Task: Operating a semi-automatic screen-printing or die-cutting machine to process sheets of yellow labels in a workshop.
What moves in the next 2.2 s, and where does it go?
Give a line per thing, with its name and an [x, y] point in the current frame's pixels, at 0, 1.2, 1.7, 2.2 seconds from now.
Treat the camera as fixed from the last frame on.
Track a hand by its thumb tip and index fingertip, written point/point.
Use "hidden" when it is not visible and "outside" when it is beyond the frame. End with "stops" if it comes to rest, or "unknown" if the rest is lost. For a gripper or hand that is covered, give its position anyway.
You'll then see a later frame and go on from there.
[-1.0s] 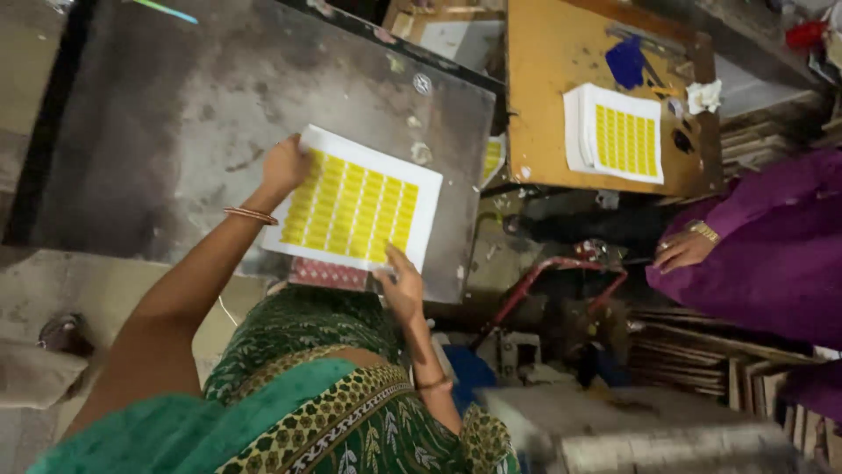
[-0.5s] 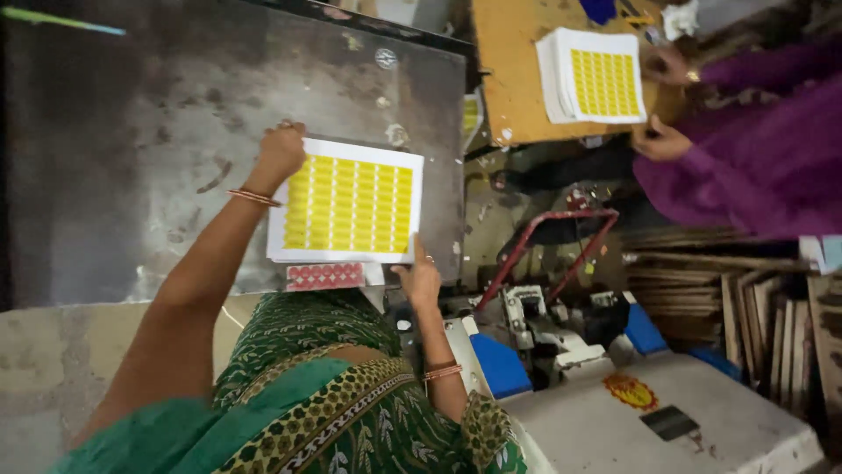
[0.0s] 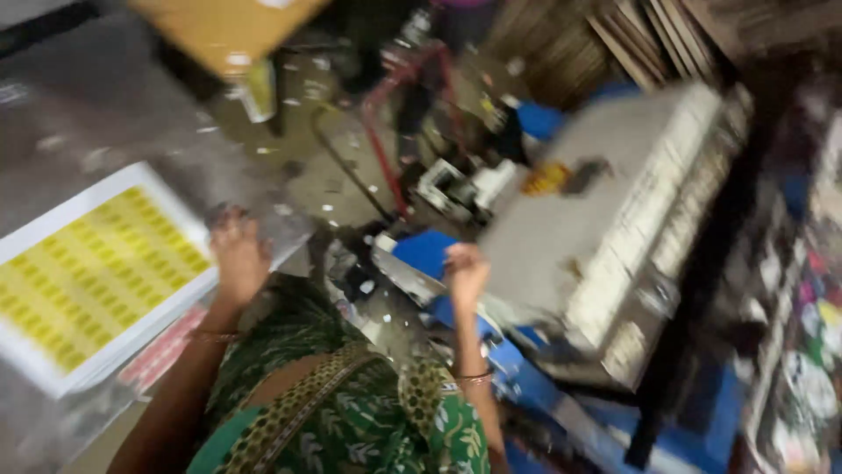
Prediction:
yellow label sheet: hidden [224, 208] [130, 269] [118, 258]
left hand: [266, 241]/[252, 214] [169, 244]/[171, 252] [36, 263]/[6, 247] [39, 250]/[5, 233]
right hand: [461, 252]/[456, 255] [209, 295]/[187, 269] [232, 294]/[211, 230] [227, 269]/[224, 233]

